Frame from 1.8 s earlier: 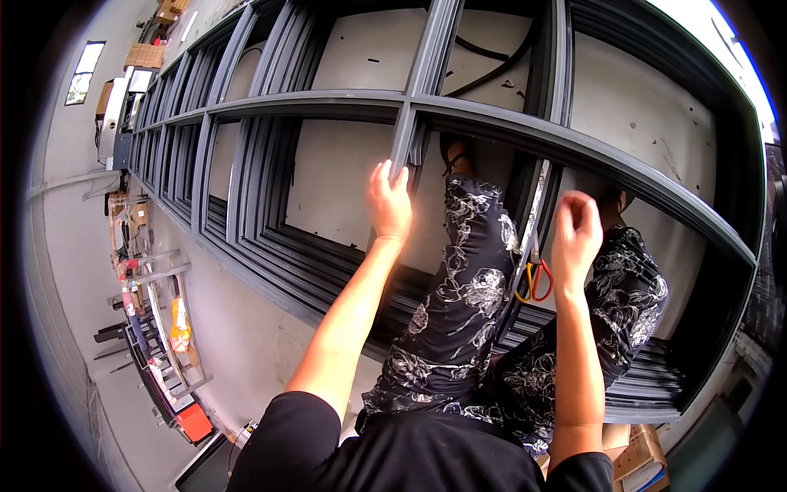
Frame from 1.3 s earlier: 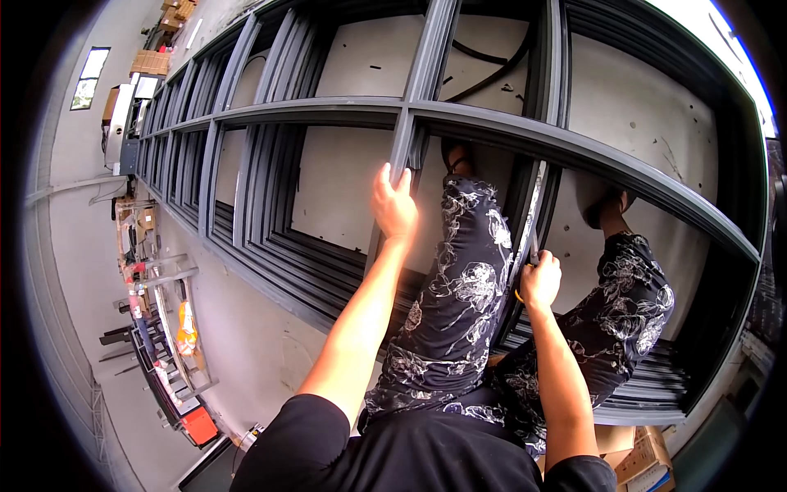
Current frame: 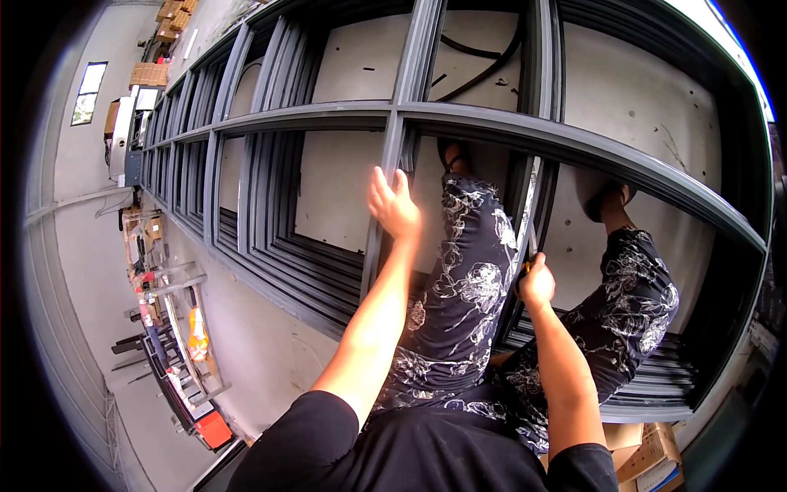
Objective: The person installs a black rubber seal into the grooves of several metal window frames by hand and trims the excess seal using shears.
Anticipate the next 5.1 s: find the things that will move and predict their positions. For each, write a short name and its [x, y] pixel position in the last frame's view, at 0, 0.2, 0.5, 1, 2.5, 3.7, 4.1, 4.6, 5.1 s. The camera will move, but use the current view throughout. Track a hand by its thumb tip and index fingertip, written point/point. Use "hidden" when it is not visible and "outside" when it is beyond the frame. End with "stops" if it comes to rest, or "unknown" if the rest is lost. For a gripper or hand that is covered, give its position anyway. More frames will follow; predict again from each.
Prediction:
shears with yellow and red handles: [532, 257] [531, 257] [532, 257] [532, 257] [533, 256] [378, 253] [354, 241] [359, 233] [371, 233]
black rubber seal strip: [408, 176] [407, 177] [407, 180] [411, 177] [408, 174] [406, 198] stops
left hand: [400, 189]/[400, 171] [399, 187]/[401, 172] [402, 185]/[404, 176] [413, 182]/[405, 176] [406, 176]/[399, 176] [401, 208]/[404, 207] [400, 201]/[399, 197] [406, 198]/[407, 194] [400, 198]/[409, 194]
right hand: [529, 271]/[536, 263] [528, 273]/[536, 262] [530, 269]/[537, 262] [528, 270]/[537, 261] [529, 271]/[537, 262] [445, 258]/[467, 229] [421, 238]/[451, 212] [430, 230]/[463, 216] [439, 235]/[467, 220]

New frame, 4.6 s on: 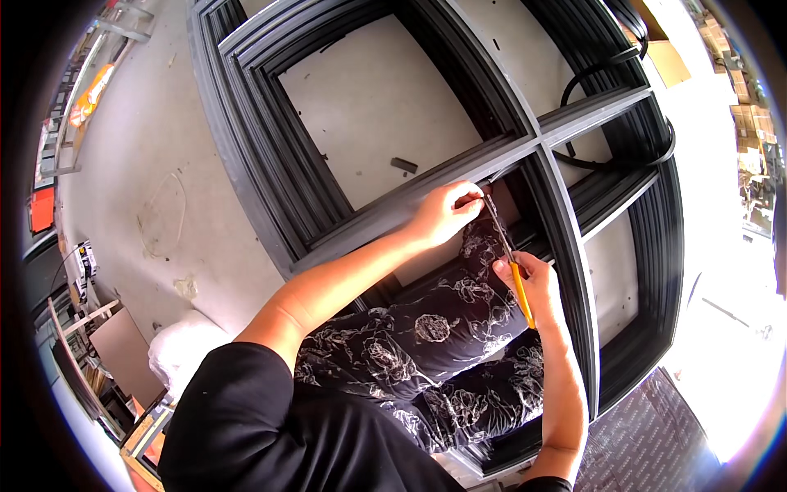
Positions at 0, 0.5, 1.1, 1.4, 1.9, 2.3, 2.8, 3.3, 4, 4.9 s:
shears with yellow and red handles: [510, 257] [509, 261] [510, 259] [581, 271] [584, 267] [582, 263] [586, 269] [585, 266] [590, 272] [494, 290]
black rubber seal strip: [481, 197] [481, 200] [484, 209] [491, 203] [486, 195] [473, 187] [464, 180] [475, 185] [477, 219] [473, 219]
left hand: [480, 205]/[479, 200] [479, 202]/[483, 204] [481, 210]/[481, 209] [490, 203]/[488, 197] [472, 200]/[478, 189] [458, 194]/[455, 156] [448, 184]/[451, 145] [465, 190]/[475, 161] [474, 224]/[468, 221] [472, 229]/[476, 227]
right hand: [492, 263]/[506, 267] [488, 269]/[505, 271] [489, 265]/[508, 267] [575, 262]/[568, 266] [587, 277]/[598, 263] [578, 277]/[586, 271] [583, 281]/[598, 270] [580, 281]/[593, 270] [581, 278]/[589, 267] [466, 305]/[499, 291]

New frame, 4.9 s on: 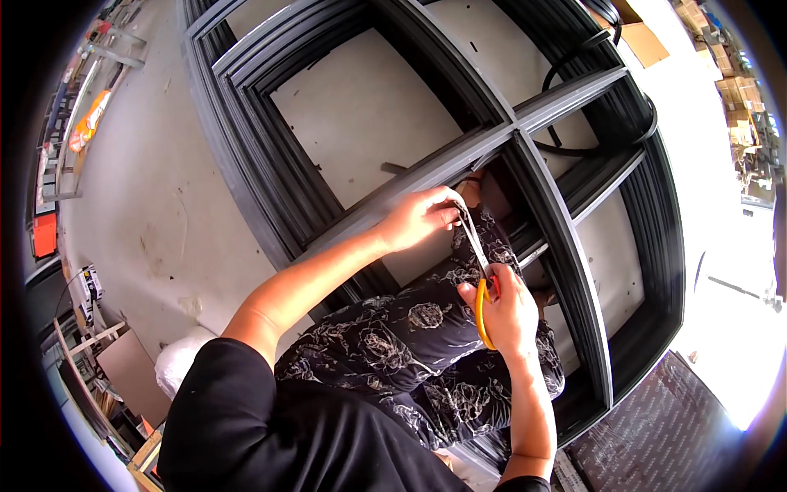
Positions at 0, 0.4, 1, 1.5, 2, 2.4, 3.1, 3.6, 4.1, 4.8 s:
shears with yellow and red handles: [484, 273] [488, 269] [490, 266] [491, 264] [504, 261] [488, 256] [503, 248] [554, 276] [498, 283] [499, 283]
black rubber seal strip: [457, 205] [456, 204] [453, 199] [455, 198] [458, 204] [455, 203] [463, 206] [475, 193] [462, 196] [461, 185]
left hand: [457, 215]/[461, 213] [460, 215]/[462, 212] [458, 211]/[460, 215] [458, 209]/[460, 214] [459, 211]/[462, 215] [457, 215]/[463, 217] [463, 209]/[464, 215] [475, 198]/[473, 194] [456, 195]/[461, 183] [441, 182]/[442, 158]
right hand: [458, 289]/[491, 275] [466, 280]/[491, 268] [469, 280]/[489, 266] [469, 274]/[488, 266] [481, 271]/[502, 261] [464, 269]/[491, 250] [485, 251]/[503, 253] [547, 277]/[543, 280] [487, 281]/[504, 287] [487, 284]/[514, 282]

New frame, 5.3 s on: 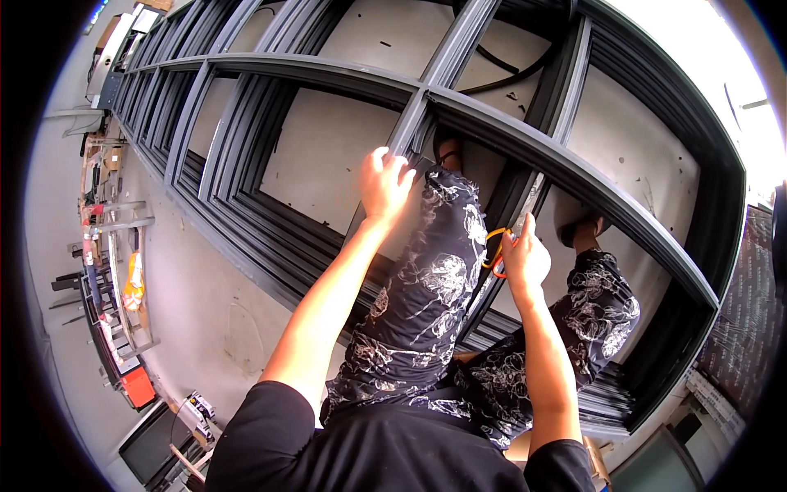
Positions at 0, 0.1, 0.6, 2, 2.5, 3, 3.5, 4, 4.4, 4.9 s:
shears with yellow and red handles: [512, 240] [498, 251] hidden hidden hidden hidden hidden hidden hidden hidden
black rubber seal strip: [416, 164] [415, 163] [407, 160] [398, 163] [396, 165] [396, 165] [395, 164] [405, 162] stops
left hand: [411, 173]/[401, 165] [417, 171]/[406, 167] [400, 166]/[390, 167] [395, 165]/[376, 136] [393, 162]/[372, 138] [393, 160]/[374, 139] [388, 160]/[372, 140] [398, 163]/[380, 142] [410, 146]/[385, 128] [407, 151]/[386, 130]
right hand: [505, 237]/[530, 217] [498, 225]/[514, 206] [406, 167]/[406, 171] [383, 187]/[397, 175] [379, 188]/[390, 179] [383, 184]/[390, 177] [396, 171]/[397, 173] [409, 151]/[412, 152] [408, 153]/[412, 154] [413, 157]/[417, 156]

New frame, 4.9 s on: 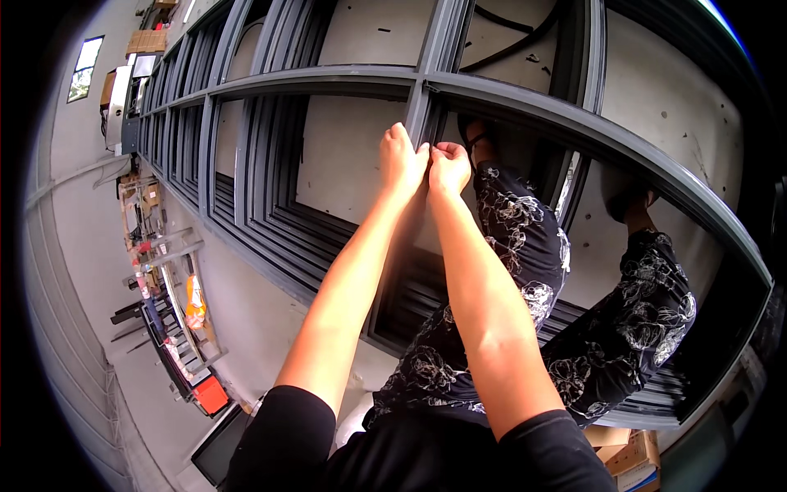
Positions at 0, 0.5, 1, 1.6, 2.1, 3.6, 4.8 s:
black rubber seal strip: [429, 157] [437, 162] [437, 160] [418, 183] [413, 190] [423, 187] [424, 186]
left hand: [426, 144]/[399, 126] [431, 143]/[394, 113] [422, 141]/[395, 109] [414, 184]/[384, 168] [399, 179]/[386, 171] [417, 174]/[390, 165] [409, 198]/[380, 181]
right hand: [435, 149]/[440, 146] [451, 158]/[455, 152] [458, 154]/[458, 150] [419, 195]/[427, 196] [413, 197]/[420, 202] [419, 192]/[421, 195] [429, 184]/[428, 182]

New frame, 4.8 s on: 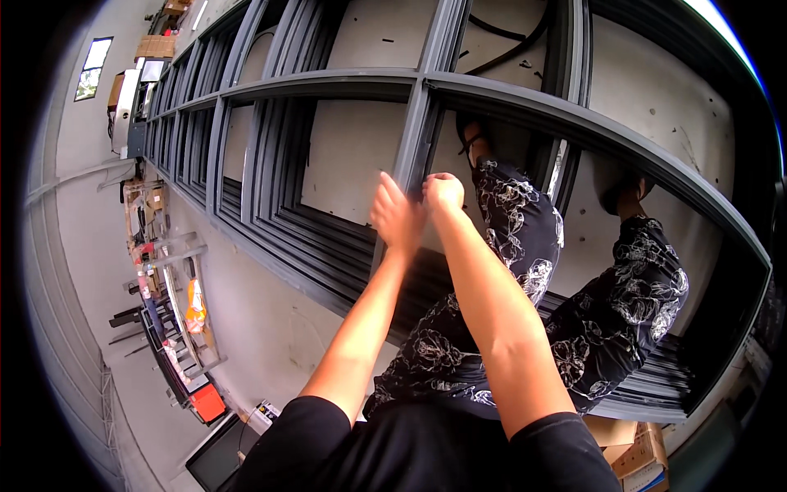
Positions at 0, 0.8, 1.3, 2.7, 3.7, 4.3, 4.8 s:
black rubber seal strip: [424, 184] [425, 178] [428, 167] [417, 195] stops
left hand: [410, 194]/[383, 177] [410, 184]/[383, 167] [417, 171]/[387, 155] [402, 231]/[374, 210] [394, 248]/[369, 226] [407, 213]/[379, 211] [395, 255]/[375, 238]
right hand: [429, 182]/[428, 181] [440, 147]/[436, 141] [609, 179]/[603, 171] unknown

